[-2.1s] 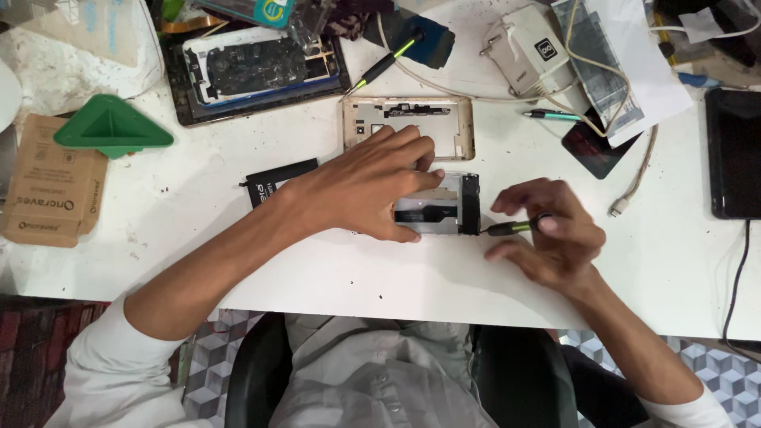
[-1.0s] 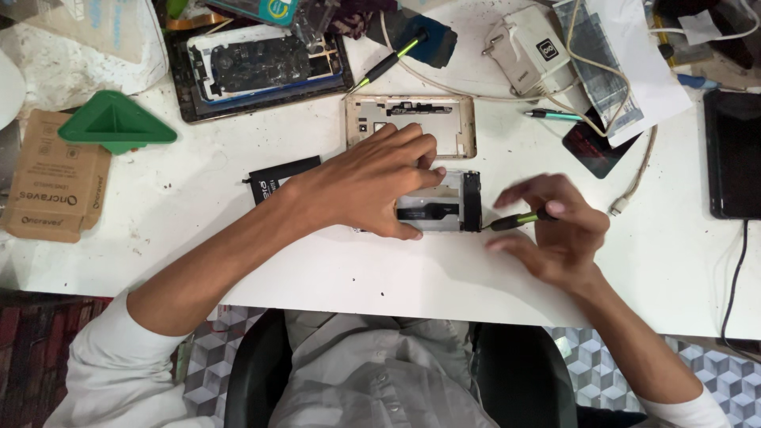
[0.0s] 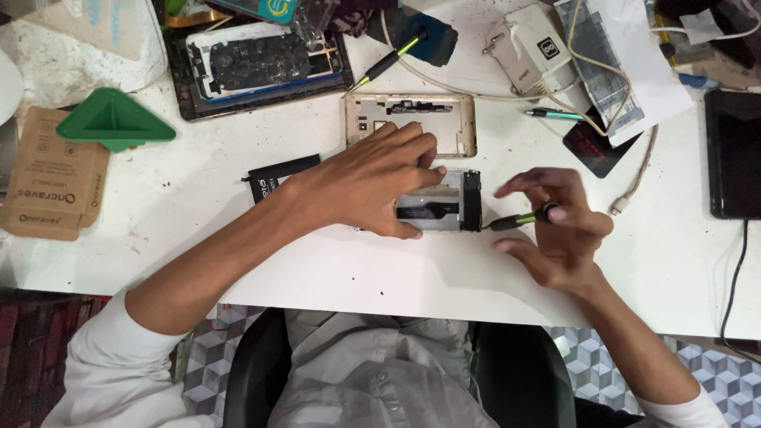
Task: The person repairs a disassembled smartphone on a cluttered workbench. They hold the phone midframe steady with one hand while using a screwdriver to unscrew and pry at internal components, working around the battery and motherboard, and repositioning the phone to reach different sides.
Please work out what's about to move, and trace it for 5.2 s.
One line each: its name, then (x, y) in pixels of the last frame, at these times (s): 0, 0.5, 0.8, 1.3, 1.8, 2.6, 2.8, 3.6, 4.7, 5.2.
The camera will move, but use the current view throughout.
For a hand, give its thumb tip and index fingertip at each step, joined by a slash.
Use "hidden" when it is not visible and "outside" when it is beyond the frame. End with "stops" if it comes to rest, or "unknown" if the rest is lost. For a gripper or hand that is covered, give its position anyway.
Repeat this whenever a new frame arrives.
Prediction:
black and green precision screwdriver: (518, 220) (523, 217) (522, 215) (520, 214) (519, 221) (521, 218) (517, 224) (520, 222) (541, 159) (538, 161)
right hand: (494, 239)/(558, 214) (507, 227)/(556, 197) (503, 229)/(553, 196) (504, 232)/(546, 198) (491, 236)/(550, 205) (499, 233)/(546, 201) (492, 240)/(550, 207) (504, 230)/(552, 202) (517, 181)/(580, 137) (512, 183)/(579, 144)

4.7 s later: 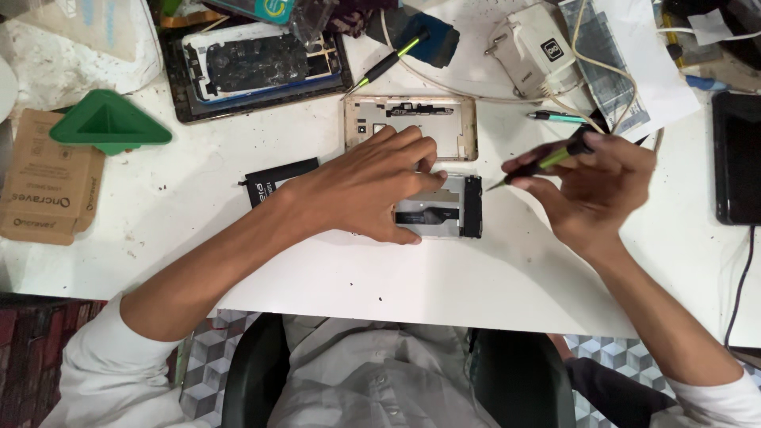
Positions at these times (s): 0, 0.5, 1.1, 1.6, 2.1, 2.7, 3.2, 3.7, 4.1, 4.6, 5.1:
black and green precision screwdriver: (543, 162) (541, 163) (513, 173) (514, 180) (513, 189) (549, 153) (534, 154) (523, 163) (534, 170) (538, 175) (535, 179)
silver and black phone midframe: (414, 204) (412, 207) (411, 207) (412, 208) (411, 208) (410, 208) (406, 208) (407, 209) (403, 211) stops
left hand: (406, 247)/(433, 189) (407, 248)/(434, 189) (404, 249)/(431, 188) (406, 248)/(435, 188) (401, 248)/(430, 191) (404, 249)/(433, 189) (399, 253)/(429, 190) (399, 253)/(432, 188) (387, 254)/(426, 192) (371, 245)/(423, 190) (368, 245)/(423, 189)
right hand: (519, 183)/(583, 141) (514, 184)/(582, 147) (494, 190)/(544, 156) (501, 191)/(544, 164) (498, 197)/(536, 184) (512, 175)/(585, 129) (502, 177)/(569, 133) (495, 182)/(550, 146) (504, 187)/(558, 149) (500, 195)/(560, 150) (498, 202)/(557, 153)

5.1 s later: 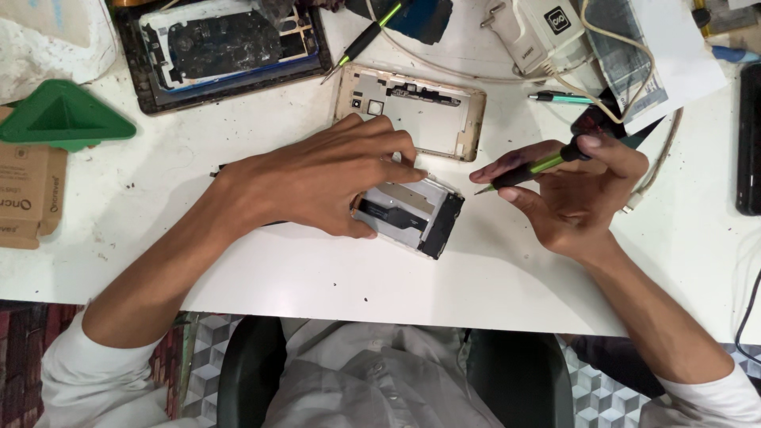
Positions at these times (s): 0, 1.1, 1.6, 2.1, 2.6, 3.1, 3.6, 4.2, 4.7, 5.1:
black and green precision screwdriver: (536, 168) (500, 187) (500, 182) (500, 188) (502, 186) (503, 177) stops
left hand: (360, 237)/(418, 177) (371, 246)/(418, 181) (377, 244)/(421, 180) (378, 243)/(420, 178) (382, 245)/(420, 179) (388, 243)/(422, 174) stops
right hand: (497, 192)/(561, 140) (474, 205)/(524, 170) (465, 200)/(520, 156) (481, 197)/(511, 174) (466, 207)/(519, 169) (478, 192)/(518, 164) (484, 191)/(525, 155) (480, 189)/(531, 157) (478, 202)/(521, 173) (486, 198)/(527, 169)

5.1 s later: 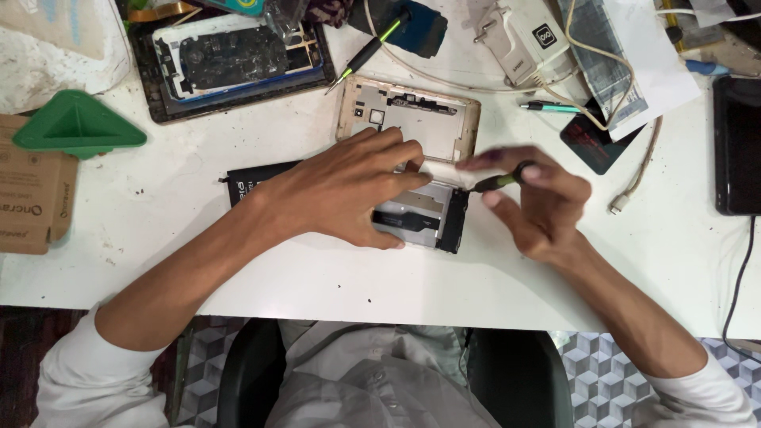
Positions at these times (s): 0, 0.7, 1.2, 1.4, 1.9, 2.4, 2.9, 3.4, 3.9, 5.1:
black and green precision screwdriver: (499, 181) (507, 174) (505, 176) (502, 177) (512, 165) (515, 162) (512, 176) (515, 167) (514, 167) (514, 189)
right hand: (481, 203)/(520, 174) (494, 192)/(530, 161) (479, 194)/(532, 155) (487, 201)/(531, 167) (493, 182)/(543, 141) (496, 178)/(545, 141) (491, 203)/(550, 162) (498, 178)/(547, 139) (485, 205)/(546, 155) (487, 212)/(549, 165)

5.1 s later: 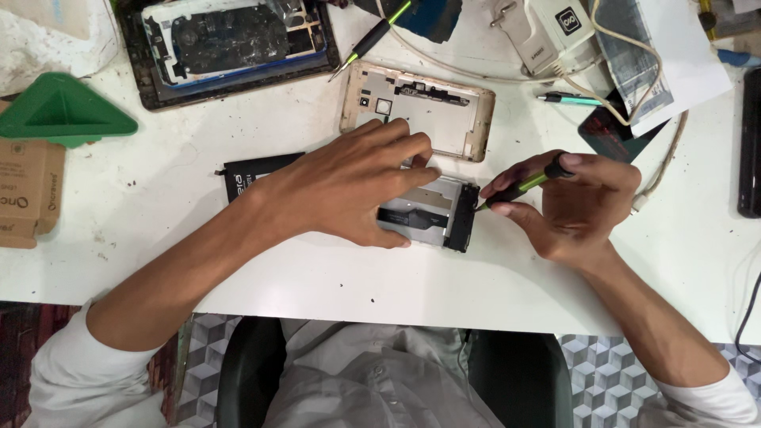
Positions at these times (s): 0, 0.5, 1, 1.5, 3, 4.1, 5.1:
black and green precision screwdriver: (524, 185) (521, 191) (529, 193) (528, 199) (498, 216) (509, 201) (509, 202)
right hand: (495, 208)/(564, 161) (494, 211)/(558, 169) (500, 209)/(568, 170) (498, 214)/(567, 178) (496, 207)/(510, 207) (495, 219)/(530, 190) (490, 227)/(538, 194)

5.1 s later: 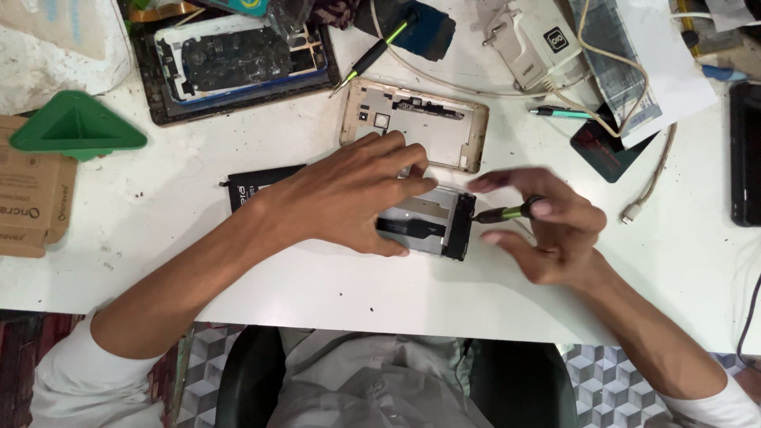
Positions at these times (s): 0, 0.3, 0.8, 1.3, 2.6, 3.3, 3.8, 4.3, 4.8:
black and green precision screwdriver: (507, 213) (507, 209) (505, 209) (513, 205) (504, 99) (536, 158) (526, 165) (518, 171) (520, 171)
left hand: (393, 254)/(423, 184) (392, 253)/(423, 183) (393, 255)/(422, 183) (390, 255)/(422, 184) (450, 146)/(442, 134) (432, 144)/(430, 134) (433, 149)/(426, 145) (445, 239)/(442, 178) (429, 257)/(445, 189)
right hand: (489, 238)/(533, 204) (490, 235)/(530, 201) (480, 225)/(527, 195) (492, 222)/(547, 190) (477, 119)/(549, 68) (509, 179)/(576, 132) (500, 187)/(563, 139) (489, 201)/(556, 156) (490, 195)/(558, 153)

